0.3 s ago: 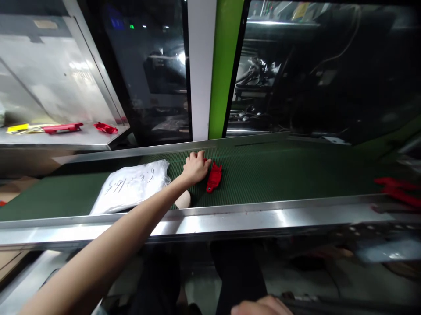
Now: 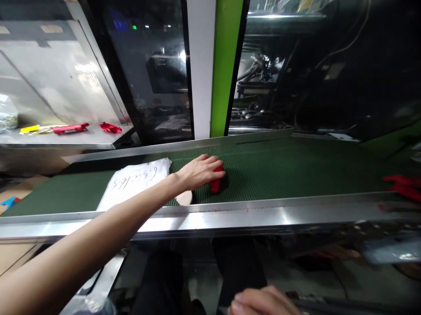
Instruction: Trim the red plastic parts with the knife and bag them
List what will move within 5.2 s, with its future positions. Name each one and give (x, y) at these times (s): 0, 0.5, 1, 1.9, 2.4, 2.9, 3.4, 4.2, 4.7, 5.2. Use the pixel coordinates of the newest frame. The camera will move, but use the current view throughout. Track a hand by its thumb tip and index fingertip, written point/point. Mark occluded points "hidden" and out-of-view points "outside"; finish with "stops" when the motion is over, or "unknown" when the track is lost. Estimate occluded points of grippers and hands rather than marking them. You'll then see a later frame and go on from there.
red plastic handle shell: (216, 178) (184, 274) outside outside outside outside outside outside outside outside
cream-handled trimming knife: hidden (253, 275) (237, 305) outside outside outside outside outside outside outside
left hand: (213, 175)/(223, 177) (192, 272)/(185, 245) (182, 292)/(183, 252) outside outside (143, 300)/(151, 311) (132, 282)/(141, 293) outside outside outside

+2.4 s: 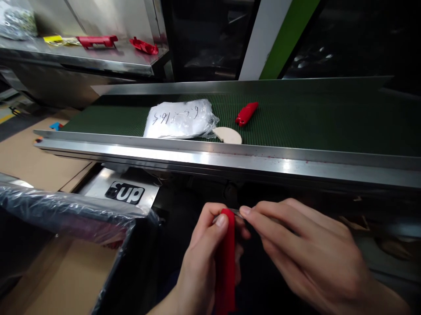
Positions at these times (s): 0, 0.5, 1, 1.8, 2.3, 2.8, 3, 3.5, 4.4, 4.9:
red plastic handle shell: (226, 262) (220, 247) (215, 231) (224, 257) (222, 259) (223, 260) (223, 263) (218, 281) (226, 296) (209, 225)
cream-handled trimming knife: (273, 220) (264, 257) (265, 279) (288, 220) (298, 217) (294, 223) (294, 219) (290, 217) (275, 252) (266, 272)
left hand: (225, 213)/(230, 226) (218, 199)/(225, 208) (206, 186)/(214, 196) (251, 237)/(239, 232) (251, 245)/(246, 243) (247, 242)/(251, 240) (251, 263)/(252, 253) (217, 238)/(240, 264) (229, 265)/(263, 294) (199, 185)/(219, 173)
right hand: (267, 232)/(246, 213) (260, 266)/(235, 253) (272, 287)/(242, 279) (270, 230)/(250, 212) (286, 225)/(264, 208) (277, 236)/(254, 220) (279, 226)/(261, 209) (282, 241)/(256, 229) (321, 208)/(344, 193) (255, 282)/(231, 275)

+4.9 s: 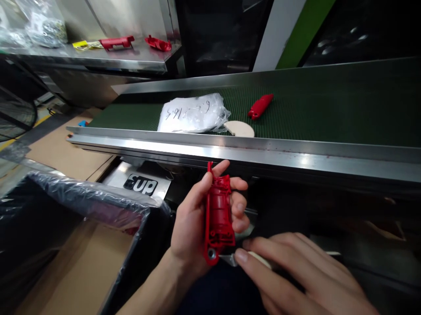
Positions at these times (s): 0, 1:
red plastic handle shell: (219, 214) (216, 190)
cream-handled trimming knife: (276, 261) (353, 133)
left hand: (210, 175)/(230, 163) (208, 155)/(227, 146)
right hand: (264, 269)/(240, 260) (331, 143)/(320, 130)

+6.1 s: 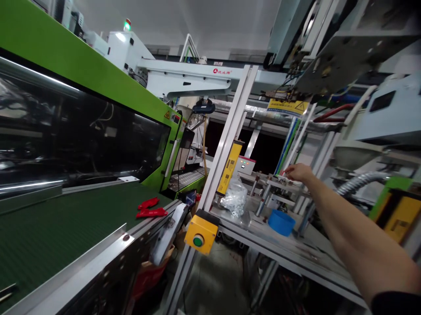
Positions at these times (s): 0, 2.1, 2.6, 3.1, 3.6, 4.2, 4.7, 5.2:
red plastic handle shell: (149, 204) (149, 204) (149, 204) (149, 204) (125, 196) (70, 233) stops
red plastic handle shell: (152, 213) (152, 213) (152, 213) (152, 213) (152, 213) (132, 219) (109, 226) outside
right hand: (283, 173)/(286, 174) (239, 230)/(226, 223) (201, 246)/(201, 242) (144, 239)/(149, 232) (113, 206)/(120, 201) (126, 212)/(131, 208) (106, 231)/(114, 222) outside

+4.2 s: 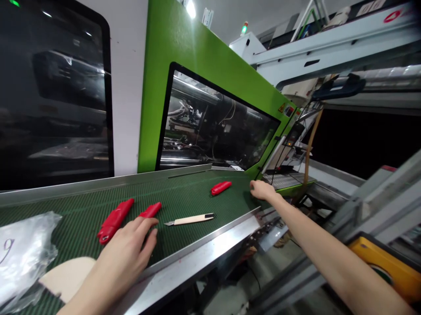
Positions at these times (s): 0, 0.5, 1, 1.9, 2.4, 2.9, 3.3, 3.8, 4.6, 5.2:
red plastic handle shell: (116, 220) (119, 212) (118, 225) hidden hidden hidden hidden hidden hidden hidden
red plastic handle shell: (253, 197) (242, 195) (197, 225) (197, 225) (197, 225) (197, 225) (197, 225) (197, 225) hidden hidden
left hand: (157, 229)/(159, 224) (128, 209)/(132, 203) (116, 210)/(112, 208) unknown
right hand: (248, 189)/(250, 187) (239, 198)/(241, 193) (187, 234)/(180, 235) (15, 306)/(7, 306) outside outside outside unknown

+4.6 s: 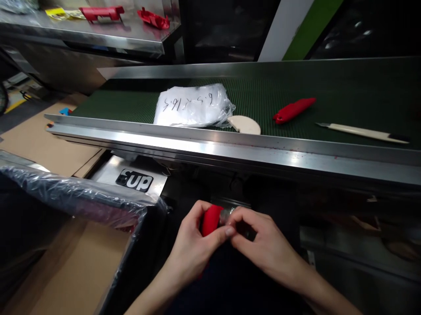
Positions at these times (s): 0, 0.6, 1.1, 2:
red plastic handle shell: (211, 220) (218, 217) (239, 214) (226, 207)
small clear plastic bag: (227, 217) (234, 216) (217, 204) (212, 190)
left hand: (232, 225)/(217, 221) (219, 219)/(217, 199) (212, 198)/(210, 201) (209, 212)/(210, 209)
right hand: (229, 230)/(230, 234) (229, 223)/(223, 212) (270, 240)/(263, 230) (242, 227)/(241, 223)

